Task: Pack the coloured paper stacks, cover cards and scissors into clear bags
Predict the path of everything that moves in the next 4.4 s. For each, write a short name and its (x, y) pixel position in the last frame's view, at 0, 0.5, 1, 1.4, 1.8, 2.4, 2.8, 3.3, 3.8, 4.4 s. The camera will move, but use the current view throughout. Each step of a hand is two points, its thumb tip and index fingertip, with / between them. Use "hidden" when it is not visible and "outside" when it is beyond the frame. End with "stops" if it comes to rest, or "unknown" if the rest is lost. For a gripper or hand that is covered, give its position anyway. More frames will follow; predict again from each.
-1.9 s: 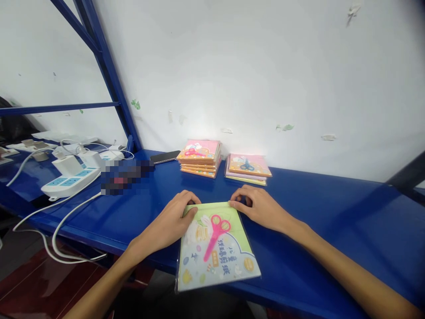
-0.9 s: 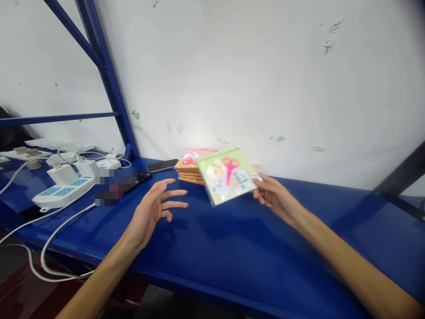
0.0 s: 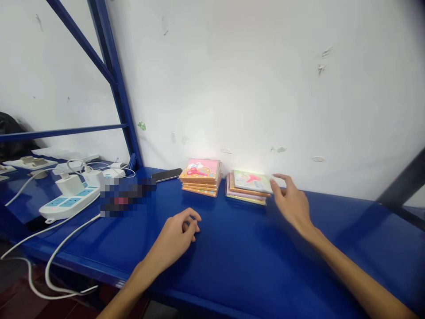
pink paper stack: (202, 168) (210, 179) (219, 192) (238, 232) (240, 236) (196, 216) (207, 215) (214, 219) (209, 223) (209, 222)
orange rabbit cover card: (198, 173) (209, 185) (224, 200) (257, 243) (258, 244) (209, 220) (223, 217) hidden hidden (342, 212)
clear plastic bag: (201, 169) (210, 181) (221, 195) (241, 235) (241, 237) (268, 228) (275, 239) (275, 239) (275, 239) (268, 225)
pink scissors: (195, 171) (213, 183) (234, 198) (258, 236) (254, 238) (278, 230) (280, 237) stops
left hand: (197, 221)/(200, 221) (193, 226)/(202, 228) (193, 214)/(195, 201) (201, 217)/(201, 214) (213, 225)/(211, 230) (186, 208)/(177, 212) (194, 210)/(184, 214) (198, 219)/(198, 215) (195, 215)/(193, 217) (195, 216)/(192, 214)

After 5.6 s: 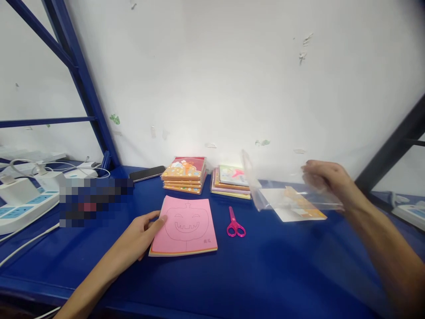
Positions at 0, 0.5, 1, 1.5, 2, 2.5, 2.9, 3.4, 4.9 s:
clear plastic bag: (286, 188) (262, 218) stops
red paper stack: (186, 167) (186, 167) (188, 168) (216, 207) (231, 222) (222, 204) (202, 208) (183, 217) (188, 228)
orange rabbit cover card: (182, 170) (182, 170) (184, 171) (213, 217) (239, 242) (236, 210) (216, 209) (200, 218) (210, 230)
clear plastic bag: (185, 167) (185, 167) (187, 169) (216, 211) (237, 233) (226, 206) (282, 209) (302, 206) (302, 206)
orange scissors: hidden hidden hidden (218, 202) (236, 210) (224, 186) (206, 195) (191, 202) hidden
left hand: (173, 222)/(173, 217) (171, 196)/(168, 183) (174, 181)/(189, 172) (189, 228)/(217, 219) (210, 207)/(210, 195) (202, 205)/(202, 203) (185, 213)/(183, 205) (167, 222)/(161, 214) (175, 223)/(174, 217)
right hand: (299, 167)/(323, 183) (285, 180)/(305, 194) (259, 184)/(266, 202) (234, 210)/(217, 214) (250, 208)/(240, 207) unknown

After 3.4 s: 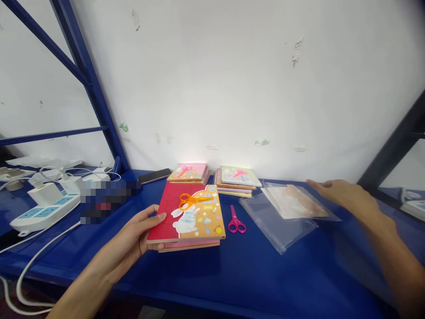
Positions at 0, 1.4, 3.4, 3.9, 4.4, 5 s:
red paper stack: (185, 213) (191, 220) hidden (143, 222) (147, 221) (147, 221)
orange rabbit cover card: (201, 215) (207, 225) (263, 277) (255, 285) (264, 260) (251, 234)
orange scissors: (193, 200) hidden (220, 206) stops
left hand: (171, 218)/(166, 212) (178, 219)/(178, 214) unknown
right hand: (306, 179)/(321, 188) (222, 209)/(220, 222) (265, 251)/(245, 217) (258, 265)/(243, 252) (270, 246)/(257, 234) (256, 216)/(255, 205)

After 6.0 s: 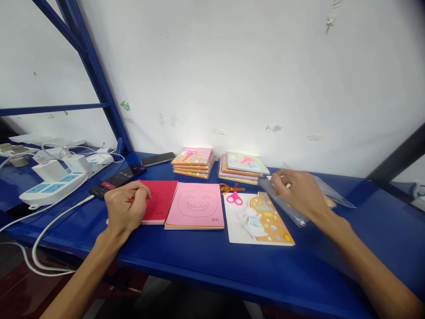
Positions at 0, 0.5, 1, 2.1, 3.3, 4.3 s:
orange rabbit cover card: (259, 219) (259, 219) (259, 219) (259, 219) (306, 207) (294, 255)
left hand: (140, 191)/(149, 203) (141, 191)/(148, 177) (143, 202)/(153, 193) (144, 198)/(155, 200) (150, 200)/(163, 199) (201, 202)/(197, 192)
right hand: (274, 176)/(280, 195) (276, 176)/(273, 191) (288, 189)/(278, 187) (258, 189)/(257, 190) (278, 178)/(278, 177) (257, 198)/(256, 195)

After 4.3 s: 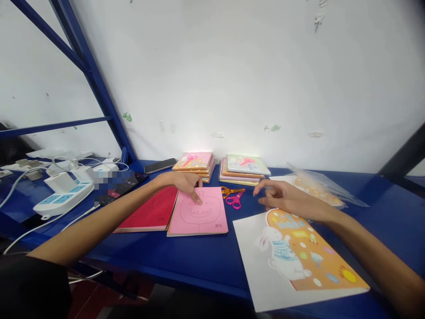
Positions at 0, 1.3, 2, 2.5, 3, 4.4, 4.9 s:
pink paper stack: (199, 211) (224, 233) (234, 245) (231, 197) (219, 205) (228, 210) (220, 211)
orange rabbit cover card: (297, 259) (278, 253) (271, 253) (247, 205) (243, 212) (247, 214) (241, 212)
left hand: (202, 206)/(198, 196) (227, 220)/(226, 211) (242, 230)/(235, 219) (226, 193)/(229, 181) (219, 202)/(203, 194) (228, 215)/(221, 208) (227, 214)/(216, 202)
right hand: (257, 200)/(256, 197) (253, 186)/(251, 187) (258, 182)/(255, 183) (243, 202)/(237, 192) (237, 213)/(229, 200) (284, 184)/(270, 161) unknown

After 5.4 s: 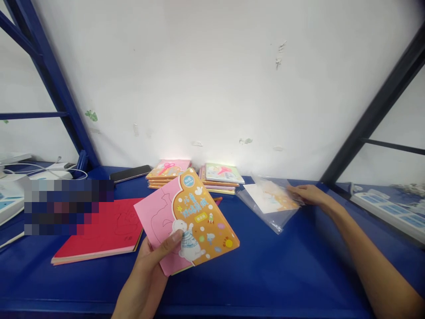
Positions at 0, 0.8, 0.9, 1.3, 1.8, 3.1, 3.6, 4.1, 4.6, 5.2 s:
pink paper stack: (181, 222) (174, 224) (170, 223) (167, 216) (161, 211) (172, 223) (172, 224) (187, 235) (212, 173) (186, 228)
orange rabbit cover card: (201, 222) (198, 217) (193, 216) (189, 207) (186, 202) (192, 221) (193, 221) (191, 221) (197, 196) (183, 245)
clear plastic bag: (278, 191) (250, 186) (254, 188) (246, 196) (245, 197) (236, 199) (234, 202) (225, 206) (212, 203) (191, 230)
left hand: (184, 225)/(172, 207) (184, 219)/(175, 207) (177, 219)/(168, 204) (178, 210)/(164, 200) (173, 207)/(160, 197) (175, 220)/(169, 207) (178, 221)/(172, 210) (173, 227)/(170, 220) (189, 202)/(170, 174) (181, 208)/(169, 197)
right hand: (288, 185)/(299, 191) (262, 165)/(265, 181) (270, 164)/(272, 180) (256, 174)/(260, 191) (257, 177)/(260, 195) (253, 174)/(243, 181) (243, 180)/(233, 185) (229, 202)/(232, 170) (213, 201)/(204, 193) (214, 205)/(205, 200)

